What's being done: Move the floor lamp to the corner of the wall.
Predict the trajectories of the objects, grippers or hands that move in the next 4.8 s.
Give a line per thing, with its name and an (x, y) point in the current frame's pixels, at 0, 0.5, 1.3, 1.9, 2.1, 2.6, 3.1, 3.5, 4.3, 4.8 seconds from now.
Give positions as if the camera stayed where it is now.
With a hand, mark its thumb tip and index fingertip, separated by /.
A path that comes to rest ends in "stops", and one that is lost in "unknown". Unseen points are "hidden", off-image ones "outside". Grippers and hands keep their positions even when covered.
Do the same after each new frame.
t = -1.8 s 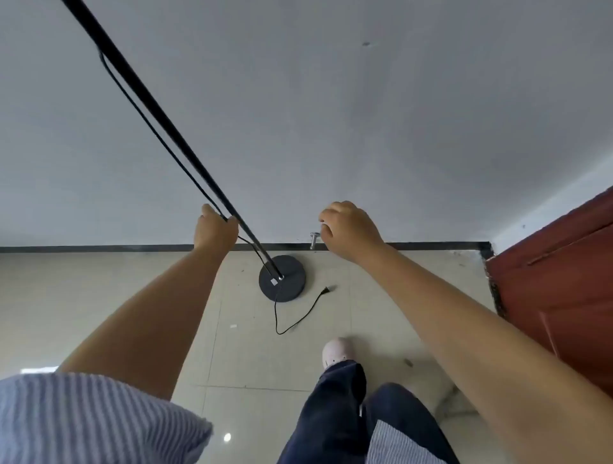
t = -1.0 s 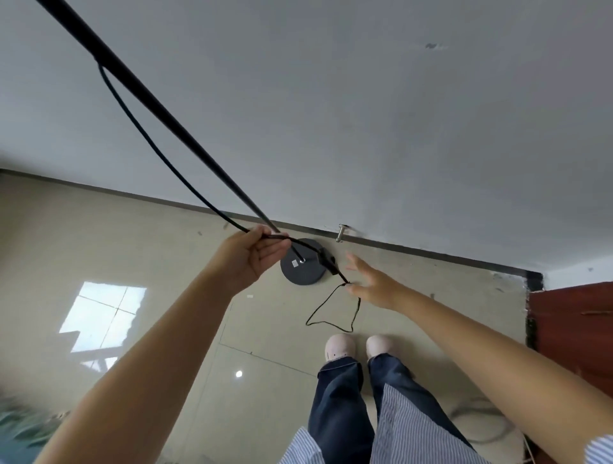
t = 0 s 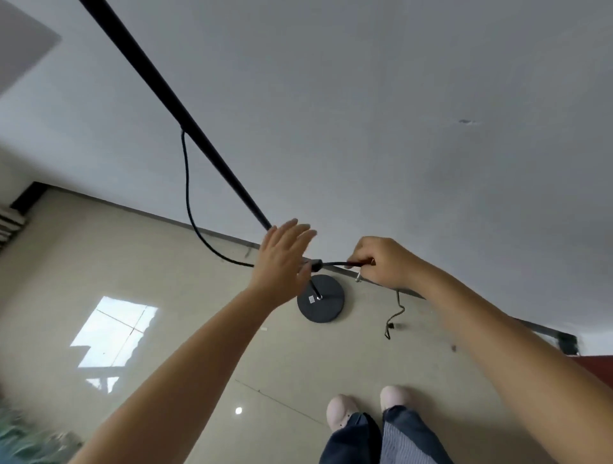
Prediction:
black floor lamp with white shade: (220, 165) (220, 165) (200, 148) (51, 191) outside outside outside outside outside outside
black power cord with switch and plug: (316, 265) (300, 225) (269, 274) (179, 273) (138, 300) outside outside outside outside outside
left hand: (306, 257)/(308, 229) (258, 248)/(250, 255) (201, 142)/(200, 146) (42, 178)/(42, 187) outside outside outside outside outside outside
right hand: (359, 264)/(343, 268) (426, 268)/(431, 277) (272, 226)/(268, 216) (179, 250)/(187, 243) (136, 269)/(141, 263) (27, 274)/(29, 271) outside outside outside outside

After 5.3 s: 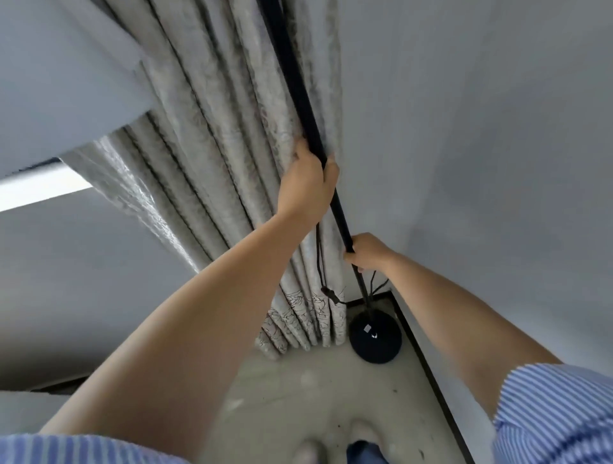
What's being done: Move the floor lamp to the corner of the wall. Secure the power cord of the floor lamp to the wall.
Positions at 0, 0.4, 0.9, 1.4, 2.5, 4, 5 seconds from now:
black floor lamp with white shade: (332, 191) (347, 196) (401, 186) (390, 215) stops
black power cord with switch and plug: (331, 296) (351, 286) (374, 317) outside outside (438, 368) (458, 328)
left hand: (326, 154)/(297, 136) (358, 142)/(331, 129) (415, 214)/(406, 211) (410, 405)/(413, 410) outside/(418, 452) (437, 361)/(435, 353) (436, 308)/(438, 314)
right hand: (344, 255)/(343, 256) (359, 241)/(359, 247) (448, 306)/(445, 290) outside outside (449, 380)/(443, 388) (468, 337)/(473, 341)

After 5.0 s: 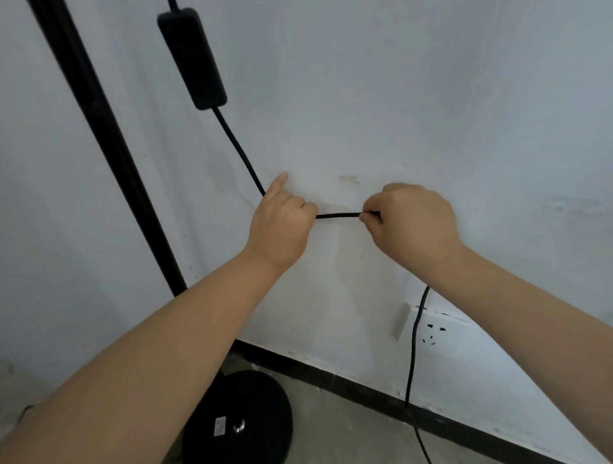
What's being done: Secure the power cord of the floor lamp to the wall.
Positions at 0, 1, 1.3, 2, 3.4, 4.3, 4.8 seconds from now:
black power cord with switch and plug: (337, 215) (371, 222) (372, 230) (511, 302) (597, 201) (584, 230) (584, 244)
left hand: (282, 229)/(293, 229) (298, 211)/(314, 209) (303, 220)/(318, 209) (490, 274)/(476, 273) (516, 221)/(549, 201) outside outside/(597, 336)
right hand: (363, 202)/(371, 210) (419, 237)/(413, 237) (409, 272)/(390, 255) (572, 353)/(566, 371) outside outside outside

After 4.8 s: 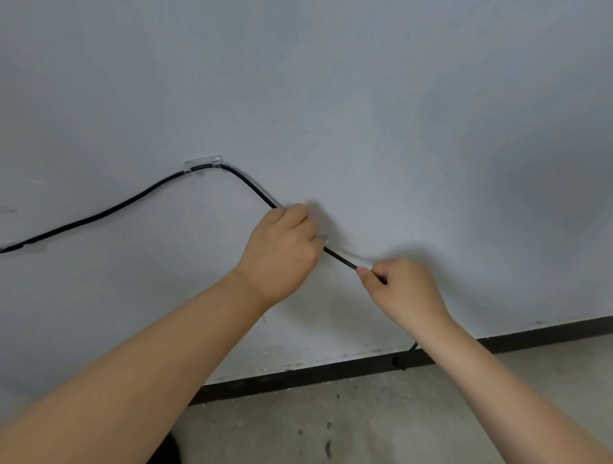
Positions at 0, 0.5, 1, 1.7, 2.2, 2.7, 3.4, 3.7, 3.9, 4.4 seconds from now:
black power cord with switch and plug: (259, 191) (266, 190) (265, 185) (254, 181) (292, 171) (326, 306) (310, 311) (319, 308) (324, 307) (329, 306)
left hand: (297, 234)/(295, 265) (293, 256)/(309, 258) (330, 226)/(315, 240) (306, 208)/(316, 219) (227, 320)/(238, 320) (238, 407)/(239, 386) (255, 385)/(252, 398) (252, 370)/(256, 377) (256, 363)/(259, 365) (239, 388)/(243, 373)
right hand: (358, 264)/(389, 291) (363, 253)/(394, 275) (372, 250)/(403, 273) (350, 273)/(351, 295) (328, 306)/(324, 307) (287, 361)/(283, 370) (277, 346)/(275, 352) (283, 341)/(280, 347) (286, 339)/(282, 342) (299, 339)/(300, 342)

